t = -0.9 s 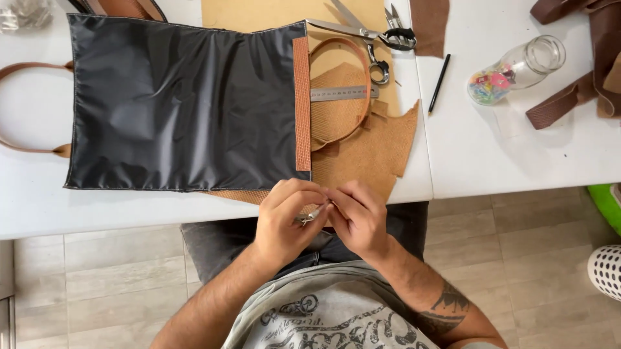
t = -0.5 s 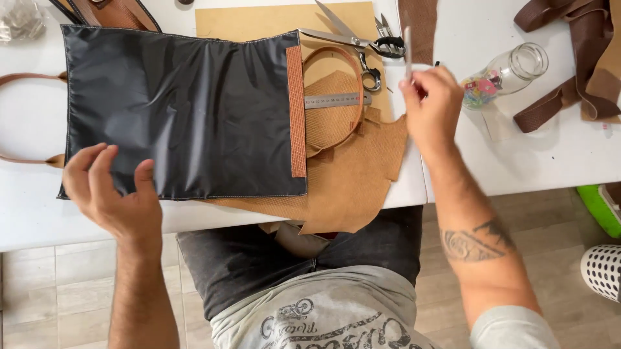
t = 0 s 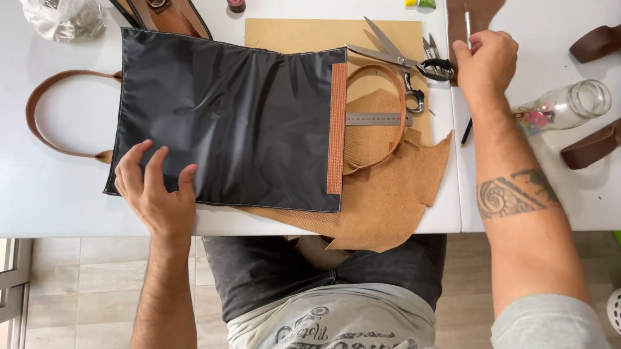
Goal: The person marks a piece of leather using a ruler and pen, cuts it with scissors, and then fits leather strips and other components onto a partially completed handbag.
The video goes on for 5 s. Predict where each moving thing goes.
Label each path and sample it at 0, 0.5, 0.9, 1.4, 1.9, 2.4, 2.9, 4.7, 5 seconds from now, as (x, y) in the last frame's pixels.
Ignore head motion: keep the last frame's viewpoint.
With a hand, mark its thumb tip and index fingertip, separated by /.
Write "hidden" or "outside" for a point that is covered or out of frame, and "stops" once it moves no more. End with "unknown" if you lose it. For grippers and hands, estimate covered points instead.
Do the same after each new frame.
brown leather handbag with black lining: (231, 124) (231, 124) (231, 124) (239, 125) (239, 128) (232, 129) (207, 128) (26, 134) (121, 84)
slim silver craft knife: (468, 34) (492, 57) stops
left hand: (192, 162)/(166, 151) (236, 188)/(217, 174) (351, 210)/(337, 193) (341, 194)/(341, 183) (334, 189)/(339, 182) (272, 152)/(276, 152) (214, 156)/(219, 160) unknown
right hand: (458, 46)/(465, 47) (433, 180)/(436, 179) (436, 179)/(436, 179) (437, 179)/(438, 180) (438, 179)/(439, 179) (438, 179)/(440, 179) (437, 181)/(437, 182) (161, 146)/(180, 148) (281, 159)/(271, 155)

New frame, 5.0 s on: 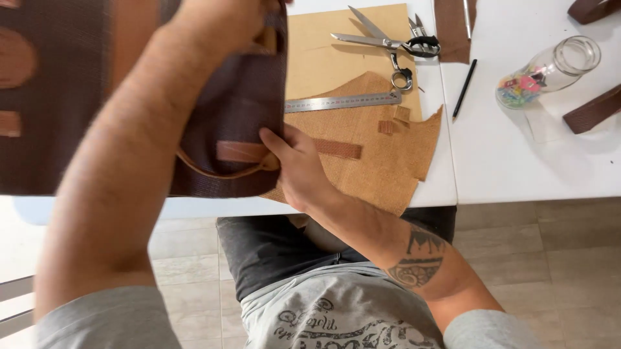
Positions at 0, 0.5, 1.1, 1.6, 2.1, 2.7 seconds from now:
brown leather handbag with black lining: (131, 82) (230, 121) (229, 119) stops
left hand: (206, 28)/(216, 33) (332, 81)/(344, 84) (336, 83)/(347, 76) (337, 78)/(348, 68) (337, 76)/(349, 73) (365, 98)/(366, 76)
right hand: (262, 132)/(254, 130) (315, 179)/(305, 190) (323, 213)/(325, 204) (333, 206)/(330, 192) (333, 207)/(330, 192) (388, 139)/(390, 123)

